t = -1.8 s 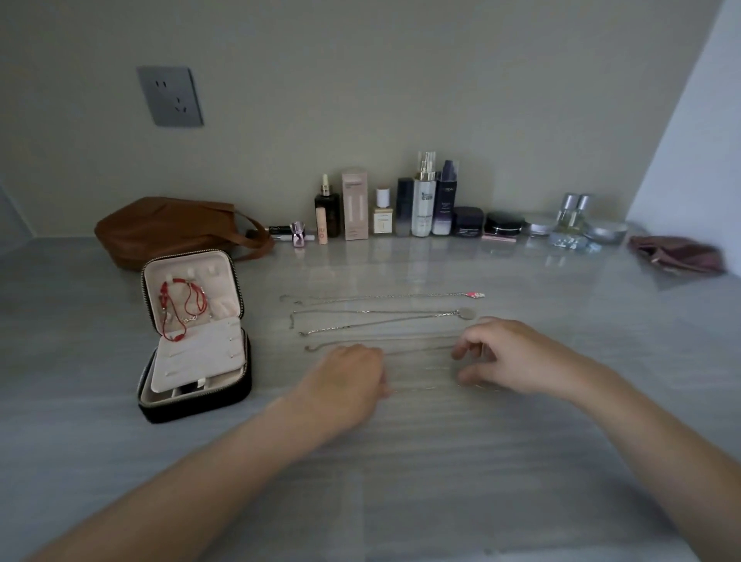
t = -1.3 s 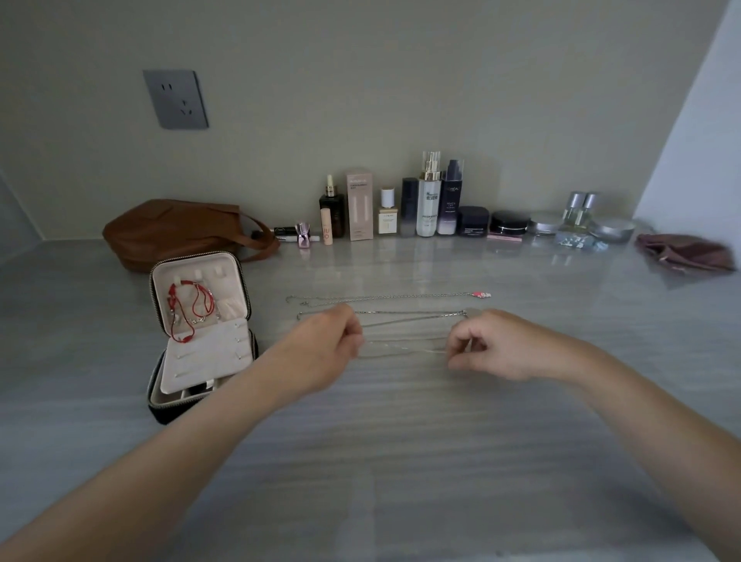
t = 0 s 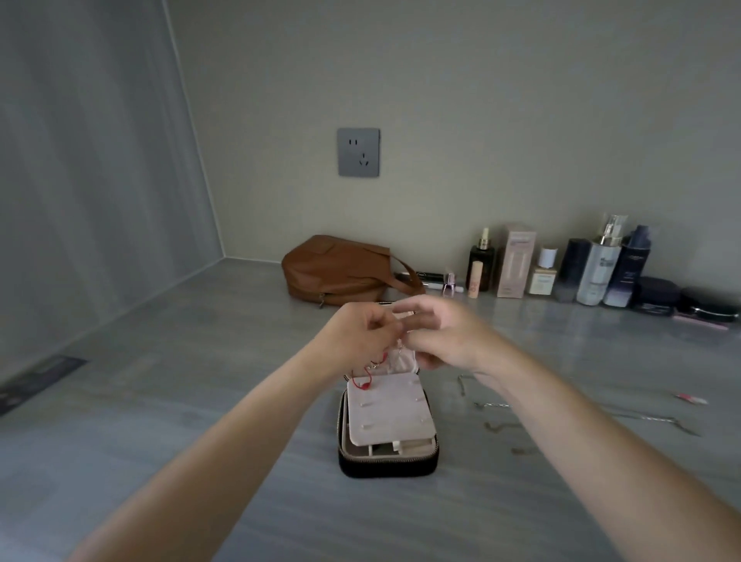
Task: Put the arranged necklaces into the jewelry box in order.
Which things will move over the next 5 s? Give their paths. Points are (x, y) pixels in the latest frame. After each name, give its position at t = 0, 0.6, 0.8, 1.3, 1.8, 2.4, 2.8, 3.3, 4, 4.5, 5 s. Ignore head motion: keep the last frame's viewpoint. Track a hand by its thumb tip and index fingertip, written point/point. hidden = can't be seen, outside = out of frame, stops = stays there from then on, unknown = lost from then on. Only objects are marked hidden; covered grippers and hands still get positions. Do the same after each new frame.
fine gold necklace: (399, 334) (379, 332) (379, 330) (375, 332) (375, 347) (377, 356) (377, 356) (377, 356) hidden hidden hidden
thin necklace with black pendant: (509, 428) (509, 428) (509, 428) (509, 428) (509, 428) (509, 428) (579, 441) (589, 414) (453, 313) (386, 337) (384, 341)
left hand: (404, 323)/(401, 339) (368, 326)/(362, 333) (372, 323)/(366, 335) (368, 328)/(359, 340) (380, 345)/(365, 338) (573, 426)/(554, 401) (608, 459)/(591, 432) (617, 431)/(620, 399) (435, 317)/(449, 342) (401, 312)/(402, 330) (387, 321)/(386, 325)
right hand: (404, 338)/(389, 312) (385, 313)/(387, 313) (387, 318)/(399, 319) (382, 311)/(395, 321) (436, 358)/(454, 365) (626, 463)/(615, 434) (615, 446)/(606, 449) (594, 360)/(602, 367) (487, 289)/(485, 284) (397, 304)/(388, 311) (384, 315)/(380, 328)

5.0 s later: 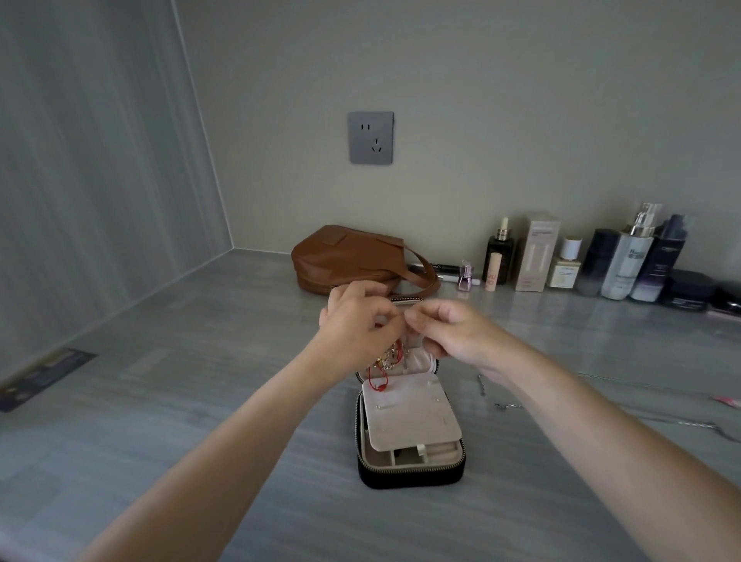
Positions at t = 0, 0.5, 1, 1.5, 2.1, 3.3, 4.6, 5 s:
thin necklace with black pendant: (398, 337) (395, 344) (393, 337) (392, 332) (396, 340) (376, 350) hidden hidden
silver chain with round pendant: (648, 418) (648, 418) (648, 418) (648, 418) (648, 418) (634, 418) (495, 317) (412, 333)
left hand: (404, 317)/(402, 321) (395, 325)/(393, 334) (384, 321)/(383, 331) (380, 321)/(371, 335) (387, 339)/(373, 341) (586, 411)/(560, 371) (461, 298)/(486, 323) (425, 309)/(426, 330)
right hand: (401, 311)/(396, 325) (391, 337)/(394, 337) (398, 320)/(403, 322) (393, 312)/(405, 316) (409, 340)/(419, 342) (595, 398)/(595, 393) (499, 249)/(500, 238) (427, 301)/(422, 297)

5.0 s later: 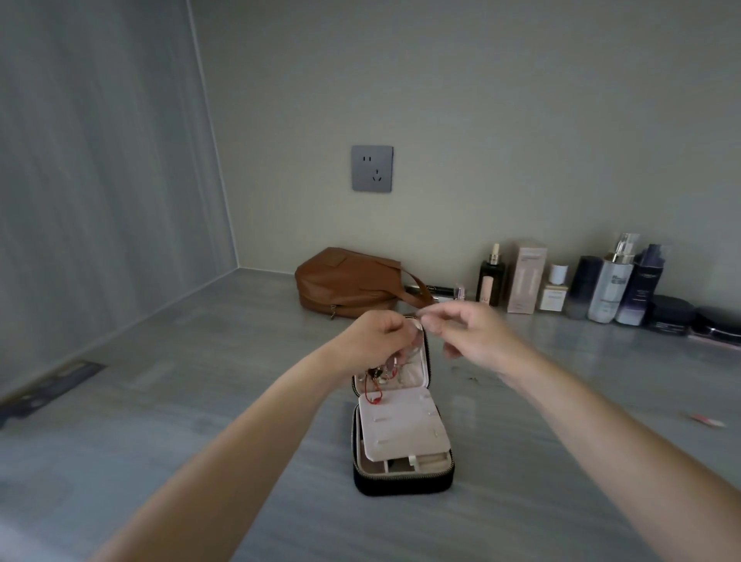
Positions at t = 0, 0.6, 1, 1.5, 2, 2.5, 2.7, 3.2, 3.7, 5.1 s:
silver chain with round pendant: (403, 345) (406, 335) (395, 340) (382, 343) (382, 348) (384, 353) (393, 359) (397, 363) stops
thin necklace with red pendant: (602, 400) (602, 400) (602, 400) (602, 400) (602, 400) (602, 400) (602, 400) (602, 400) (550, 393) (413, 344)
left hand: (418, 326)/(418, 345) (402, 330)/(390, 341) (389, 333)/(376, 344) (381, 338)/(366, 355) (378, 343)/(358, 360) (376, 347)/(359, 360) (386, 351)/(367, 356) (406, 347)/(390, 303) (513, 371)/(501, 329) (411, 334)/(409, 343)
right hand: (419, 319)/(415, 316) (407, 329)/(408, 330) (402, 330)/(412, 329) (388, 327)/(396, 328) (380, 321)/(387, 322) (388, 336)/(392, 324) (404, 352)/(407, 344) (560, 398)/(558, 384) (548, 379)/(555, 388) (405, 349)/(408, 347)

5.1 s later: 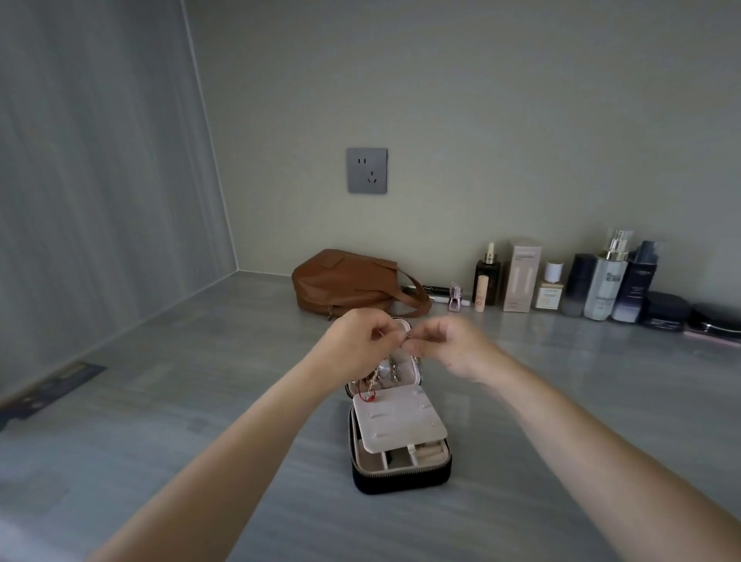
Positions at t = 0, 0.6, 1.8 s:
thin necklace with red pendant: (403, 342) (388, 334) (396, 339)
left hand: (404, 333)/(402, 342) (383, 339)/(378, 347) (395, 350)/(378, 352)
right hand: (398, 348)/(401, 346) (396, 329)/(406, 342) (403, 329)/(433, 348)

